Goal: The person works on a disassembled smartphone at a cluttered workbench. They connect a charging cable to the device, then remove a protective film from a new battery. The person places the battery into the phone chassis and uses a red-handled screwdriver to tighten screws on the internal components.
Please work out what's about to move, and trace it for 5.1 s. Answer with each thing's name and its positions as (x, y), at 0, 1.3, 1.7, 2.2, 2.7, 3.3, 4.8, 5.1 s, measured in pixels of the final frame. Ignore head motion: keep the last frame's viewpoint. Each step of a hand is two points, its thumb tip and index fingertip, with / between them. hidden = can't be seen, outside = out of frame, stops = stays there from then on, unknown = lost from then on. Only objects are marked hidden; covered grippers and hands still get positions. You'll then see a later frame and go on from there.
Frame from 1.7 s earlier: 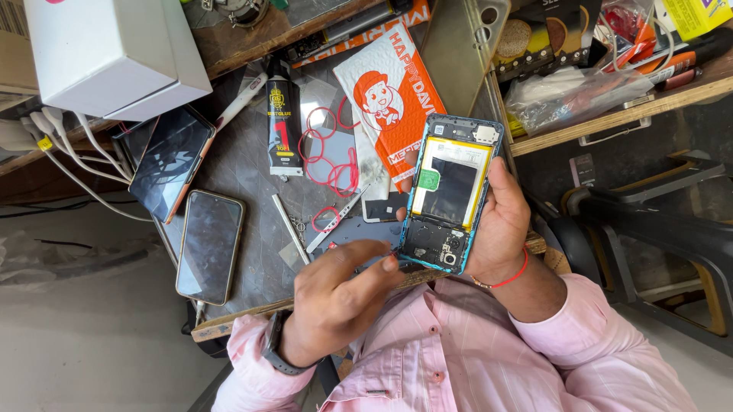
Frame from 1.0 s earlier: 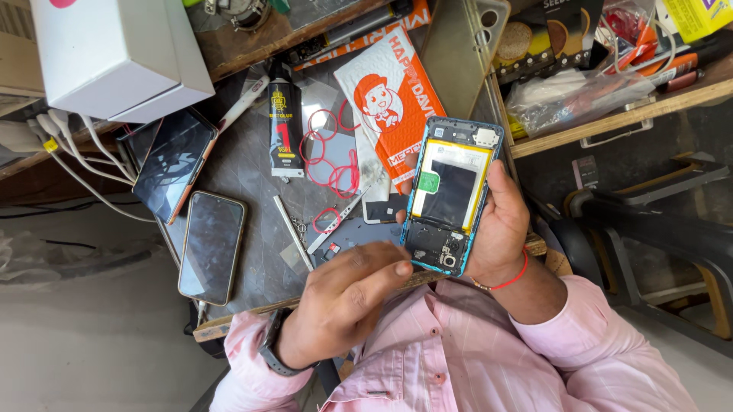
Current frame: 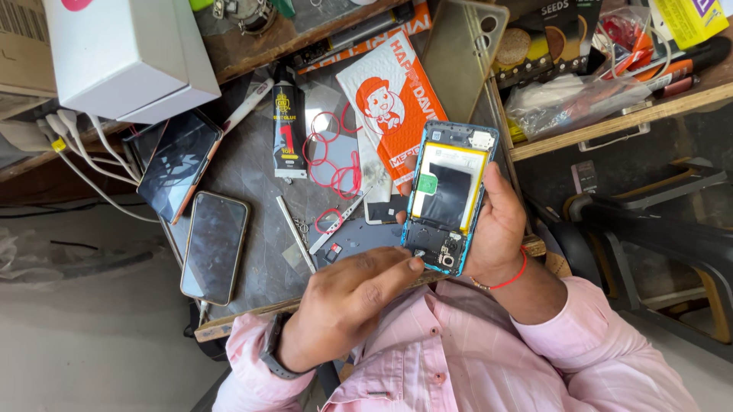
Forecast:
red-handled screwdriver: hidden (370, 255) (370, 256) (356, 247) (357, 246) (398, 241) hidden hidden
left hand: (403, 287)/(416, 262) (384, 256)/(359, 232) (380, 259)/(357, 234) (365, 252)/(335, 224) (366, 250)/(341, 221) (397, 258)/(397, 243) (415, 284)/(416, 265) (409, 279)/(417, 260)
right hand: (498, 158)/(432, 142) (495, 158)/(429, 143) (496, 159)/(430, 145) (498, 160)/(431, 145) (497, 161)/(430, 148) (502, 167)/(433, 147) (505, 174)/(432, 154) (505, 175)/(430, 153)

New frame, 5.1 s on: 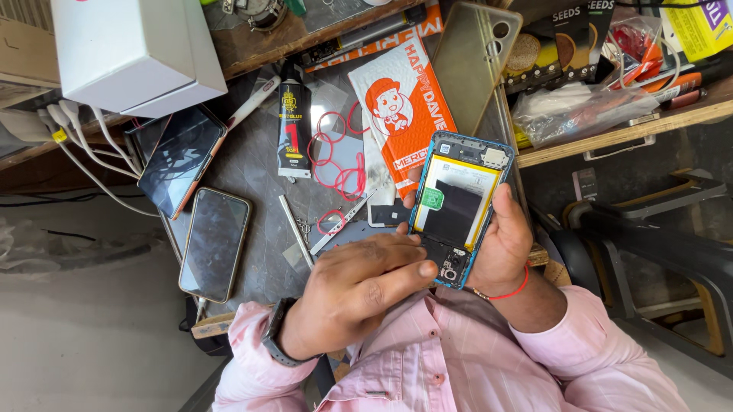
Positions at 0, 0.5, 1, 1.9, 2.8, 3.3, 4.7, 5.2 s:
opened blue smartphone chassis: (458, 211) (465, 225) (467, 230) (466, 240) (468, 228) (473, 230) (474, 255) (475, 255)
red-handled screwdriver: hidden (387, 259) (391, 255) (387, 253) (371, 261) (384, 258) (384, 272) (380, 270)
left hand: (413, 285)/(422, 268) (419, 274)/(408, 239) (425, 272)/(404, 252) (418, 272)/(403, 246) (419, 267)/(396, 221) (425, 267)/(403, 199) (422, 279)/(411, 257) (417, 279)/(409, 254)
right hand: (512, 183)/(436, 157) (530, 224)/(450, 175) (527, 234)/(452, 177) (524, 259)/(467, 189) (531, 234)/(460, 179) (540, 236)/(474, 176) (534, 275)/(487, 216) (533, 277)/(486, 215)

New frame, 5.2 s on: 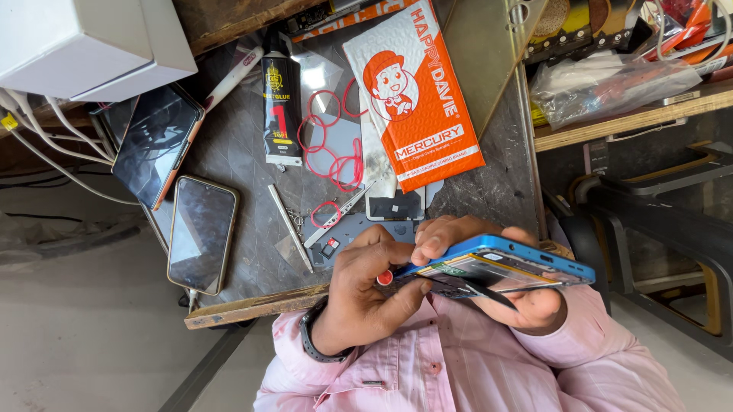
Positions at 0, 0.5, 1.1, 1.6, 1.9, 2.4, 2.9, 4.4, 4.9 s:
opened blue smartphone chassis: (493, 268) (493, 260) (500, 256) (496, 253) (500, 270) (501, 300) (501, 296) (494, 286) (502, 232)
red-handled screwdriver: (385, 277) (390, 275) hidden hidden hidden hidden hidden hidden (394, 298)
left hand: (425, 287)/(417, 260) (429, 281)/(417, 258) (436, 311)/(459, 297) (417, 331)/(432, 313) (417, 329)/(428, 313) (418, 327)/(427, 315) (418, 343)/(427, 330) (421, 339)/(425, 330) (437, 278)/(424, 251)
right hand: (559, 300)/(511, 231) (561, 292)/(509, 222) (555, 297)/(505, 212) (567, 288)/(518, 207) (568, 316)/(526, 240) (564, 357)/(527, 284) (564, 341)/(511, 267) (561, 331)/(521, 259) (594, 219)/(491, 187)

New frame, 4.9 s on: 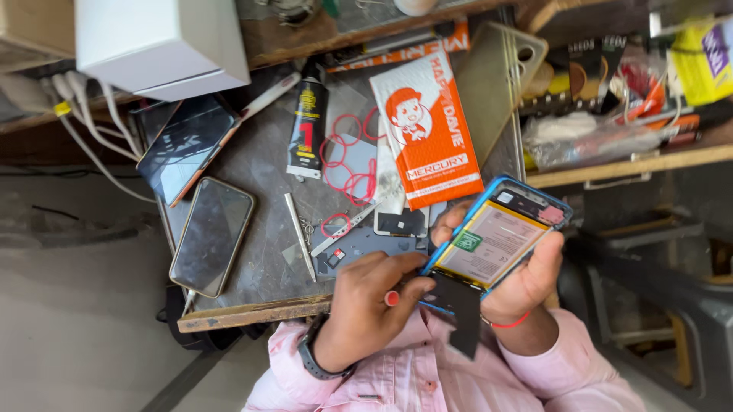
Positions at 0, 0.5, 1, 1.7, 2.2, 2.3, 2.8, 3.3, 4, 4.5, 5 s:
opened blue smartphone chassis: (493, 243) (358, 209) (366, 192) (427, 154) (416, 159) (416, 160) (406, 164) (406, 164) (413, 166) (467, 155) (482, 228)
red-handled screwdriver: (392, 299) (286, 282) (317, 239) (291, 231) (268, 254) (266, 250) (307, 253) (342, 256) (317, 268) (280, 273) (309, 254)
left hand: (431, 284)/(422, 258) (327, 266)/(334, 246) (354, 235)/(350, 194) (324, 219)/(323, 196) (273, 249)/(263, 242) (273, 252)/(265, 245) (308, 256)/(303, 254) (336, 259)/(335, 257) (333, 266)/(330, 260) (308, 264)/(305, 260) (356, 250)/(360, 243)
right hand: (567, 239)/(484, 207) (453, 195)/(495, 112) (449, 177)/(447, 147) (451, 170)/(449, 116) (445, 184)/(454, 132) (442, 186)/(455, 132) (430, 189)/(441, 127) (465, 165)/(399, 171) (435, 163)/(376, 165) (505, 175)/(430, 125) (507, 235)/(449, 226)

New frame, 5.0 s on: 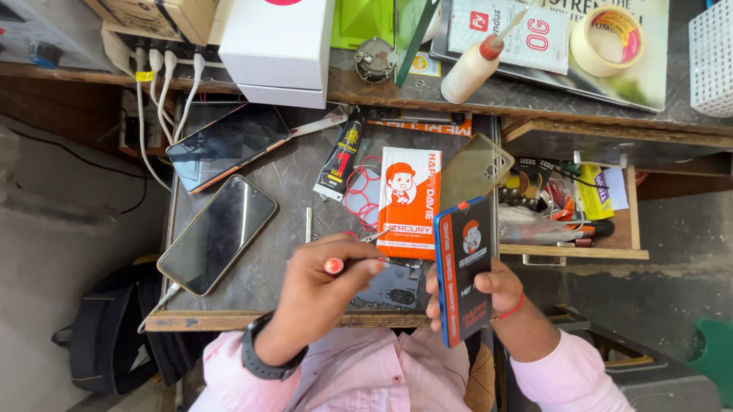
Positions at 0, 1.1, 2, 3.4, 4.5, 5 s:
opened blue smartphone chassis: (464, 271) (447, 294) (443, 300) (471, 259) (419, 235) (423, 239)
red-handled screwdriver: (333, 265) (382, 284) (344, 283) (367, 263) hidden hidden
orange and white Happy Davie packet: (409, 203) (409, 203) (409, 203) (409, 203) (398, 208) (391, 214)
perforated metal tweezer blade: (369, 237) (369, 237) (369, 237) hidden (364, 261) (364, 247)
left hand: (375, 267)/(379, 262) (400, 288)/(402, 279) (385, 299)/(397, 285) (385, 270)/(382, 240) (355, 274)/(350, 262) (346, 261)/(347, 250)
right hand: (482, 278)/(436, 270) (452, 315)/(415, 280) (448, 320)/(411, 290) (497, 276)/(442, 240) (432, 245)/(396, 228) (431, 248)/(399, 238)

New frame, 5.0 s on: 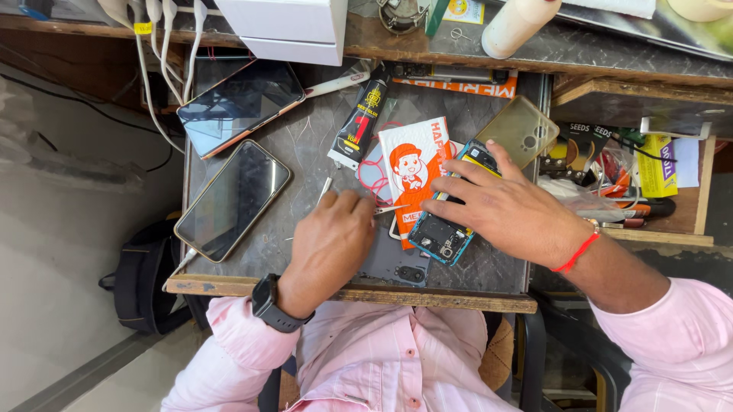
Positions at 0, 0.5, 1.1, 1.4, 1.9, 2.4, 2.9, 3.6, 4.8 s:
opened blue smartphone chassis: (457, 204) (451, 205) (457, 209) (441, 213) (434, 206) (443, 201) (457, 195) (459, 225) (469, 224)
red-handled screwdriver: hidden hidden hidden hidden (309, 225) (331, 233) (417, 240) (370, 222) (408, 174)
orange and white Happy Davie packet: (419, 176) (419, 173) (425, 176) (417, 173) (415, 172) (418, 175) (434, 188) (428, 184) (437, 175)
perforated metal tweezer blade: (388, 209) (362, 202) (330, 194) (313, 190) (333, 187) stops
plain metal tweezer blade: (324, 192) (318, 215) (283, 213) (288, 205) stops
yellowed clear phone case: (515, 137) (515, 137) (515, 137) (515, 137) (515, 137) (508, 133) (506, 136) (497, 142) (504, 140)
bunch of red rubber bands: (376, 172) (376, 172) (379, 164) (364, 161) (355, 167) (355, 167) (373, 154) (386, 153) (388, 149)
left hand: (368, 223)/(369, 211) (389, 217)/(394, 209) (362, 204)/(366, 198) (373, 209)/(383, 185) (342, 206)/(344, 210) (347, 235)/(349, 217) (434, 293)/(418, 271) (400, 248)/(389, 237) (402, 220)/(410, 205)
right hand: (465, 214)/(429, 201) (461, 222)/(423, 213) (460, 226)/(424, 216) (449, 233)/(418, 229) (423, 228)/(439, 161) (438, 237)/(430, 173) (444, 227)/(448, 164) (428, 254)/(416, 215) (432, 254)/(423, 224)

